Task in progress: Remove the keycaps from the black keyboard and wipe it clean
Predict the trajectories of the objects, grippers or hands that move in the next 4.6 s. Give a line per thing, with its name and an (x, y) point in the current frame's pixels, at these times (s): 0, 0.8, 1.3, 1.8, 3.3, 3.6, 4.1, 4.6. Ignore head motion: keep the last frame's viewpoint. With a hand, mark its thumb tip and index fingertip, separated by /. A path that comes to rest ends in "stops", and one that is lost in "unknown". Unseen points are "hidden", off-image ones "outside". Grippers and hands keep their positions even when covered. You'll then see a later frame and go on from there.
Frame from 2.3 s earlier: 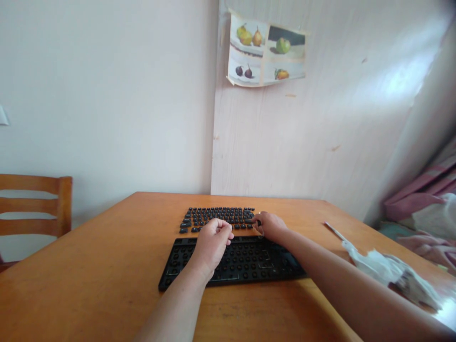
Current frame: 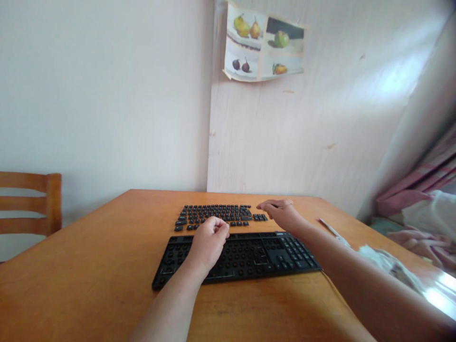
wire keycap puller with black handle: (261, 224) (281, 238) (281, 244) (284, 243) (279, 246) (279, 246) (276, 247) (276, 250)
left hand: (228, 226)/(228, 230) (240, 234)/(237, 239) (244, 241)/(243, 245) (246, 243)/(244, 247) (265, 261)/(266, 267) (265, 257)/(268, 263) (257, 255)/(262, 259) (258, 257)/(262, 261)
right hand: (263, 205)/(258, 211) (269, 246)/(270, 255) (272, 253)/(269, 258) (275, 252)/(273, 260) (275, 261)/(271, 258) (272, 259)/(271, 254) (270, 260)/(270, 257) (272, 264)/(270, 262)

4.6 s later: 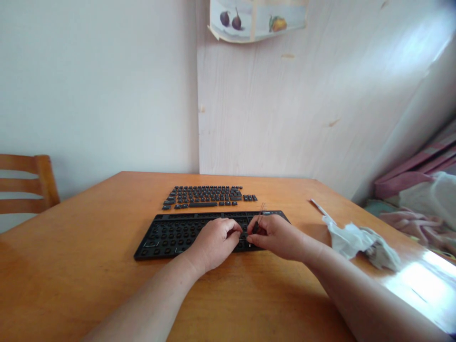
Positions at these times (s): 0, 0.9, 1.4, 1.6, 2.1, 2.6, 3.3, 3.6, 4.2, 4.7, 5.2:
wire keycap puller with black handle: (256, 227) (261, 223) (272, 213) (268, 217) (260, 228) (262, 224) (257, 227) (263, 208) (249, 198) stops
black keycap: hidden hidden (254, 227) (248, 228) (236, 225) (234, 225) (244, 226) (248, 209) (243, 202) stops
left hand: (238, 233)/(243, 238) (238, 237)/(242, 241) (237, 232)/(242, 232) (241, 228)/(243, 225) (238, 228)/(234, 225) (236, 227)/(235, 221) (230, 223)/(230, 218) (211, 208)/(212, 207) (204, 203)/(205, 206) stops
right hand: (251, 240)/(250, 239) (244, 222)/(252, 234) (256, 206)/(259, 220) (251, 213)/(255, 225) (245, 223)/(249, 235) (253, 217)/(245, 214) (246, 229)/(241, 223) (253, 210)/(249, 207) (247, 203)/(246, 203) stops

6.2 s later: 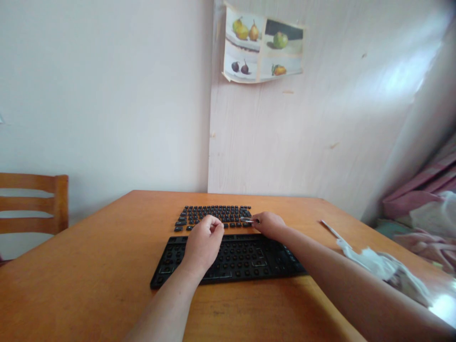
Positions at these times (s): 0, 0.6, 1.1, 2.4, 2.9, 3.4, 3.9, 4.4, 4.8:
wire keycap puller with black handle: (255, 221) (284, 224) (316, 227) (306, 225) (308, 225) (303, 239) (298, 249) (294, 257) (291, 262)
black keycap: (254, 225) (262, 219) stops
left hand: (221, 227)/(222, 231) (222, 227)/(222, 231) (229, 230)/(227, 235) (253, 281)/(238, 237) (256, 288)/(240, 241) stops
right hand: (254, 224)/(252, 225) (271, 205)/(269, 212) (314, 212)/(304, 223) (295, 220)/(293, 224) (296, 225)/(296, 224) (294, 244)/(290, 249) (289, 257)/(293, 261) (288, 264)/(294, 269) (286, 267)/(295, 273)

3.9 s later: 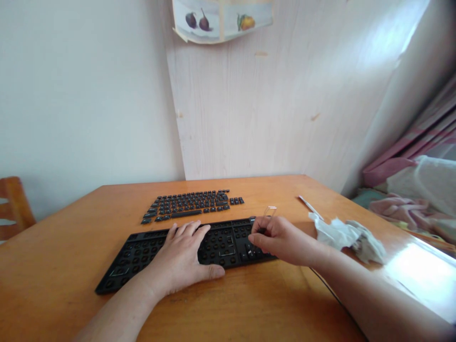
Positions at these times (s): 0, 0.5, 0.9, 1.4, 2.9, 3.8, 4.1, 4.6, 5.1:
wire keycap puller with black handle: (261, 230) (257, 238) (253, 243) (254, 235) (267, 215) (268, 214) (268, 215) (267, 215) (277, 207)
black keycap: (244, 256) hidden hidden hidden (245, 229) (252, 226) (252, 224) (249, 227) (241, 219)
left hand: (219, 272)/(209, 227) (219, 272)/(209, 227) (220, 271)/(210, 228) (223, 272)/(211, 227) (246, 238)/(245, 219) (254, 230)/(257, 229) (255, 230)/(254, 228) (253, 233)/(251, 227) (244, 222)/(244, 215)
right hand: (252, 238)/(256, 242) (251, 245)/(256, 250) (249, 249)/(256, 254) (245, 242)/(250, 249) (255, 215)/(261, 224) (256, 213)/(258, 222) (255, 213)/(258, 223) (254, 215)/(257, 224) (265, 205)/(265, 215)

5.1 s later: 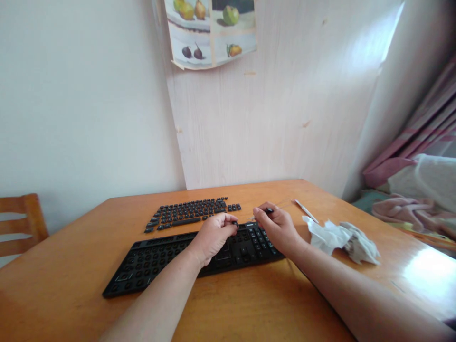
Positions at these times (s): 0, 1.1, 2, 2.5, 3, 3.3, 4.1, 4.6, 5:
wire keycap puller with black handle: (267, 212) (270, 209) (264, 213) (251, 231) (248, 241) (248, 243) (245, 243) (249, 238) (258, 225)
black keycap: (247, 258) (247, 258) (247, 258) hidden hidden hidden hidden hidden (243, 247)
left hand: (238, 228)/(238, 221) (238, 216)/(236, 213) (233, 210)/(233, 211) (223, 224)/(223, 229) (224, 229)/(225, 234) (226, 230)/(226, 236) (230, 238)/(231, 242) stops
right hand: (256, 210)/(257, 219) (259, 206)/(260, 217) (253, 212)/(255, 220) (240, 236)/(244, 243) (237, 252)/(241, 257) (238, 254)/(243, 258) (234, 252)/(240, 259) (237, 245)/(244, 253) (246, 228)/(252, 239)

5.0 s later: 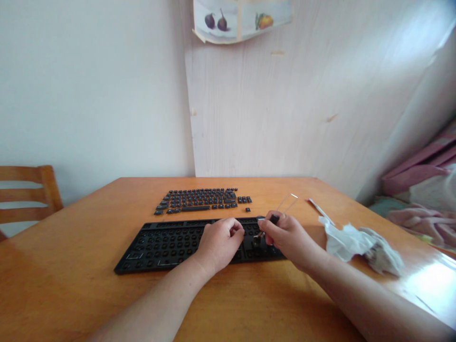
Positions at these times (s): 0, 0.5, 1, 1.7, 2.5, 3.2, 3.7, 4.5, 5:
wire keycap puller with black handle: (274, 220) (270, 222) (270, 222) (283, 210) (292, 202) stops
black keycap: (256, 240) (254, 238) (251, 236) (244, 229) (242, 208) stops
left hand: (243, 232)/(244, 235) (254, 243)/(254, 240) (252, 244)/(253, 239) (248, 235)/(245, 229) (244, 210)/(241, 208) (241, 213)/(238, 213) stops
right hand: (260, 222)/(266, 234) (256, 222)/(262, 232) (256, 221)/(260, 231) (269, 207)/(273, 219) (279, 197)/(280, 209) stops

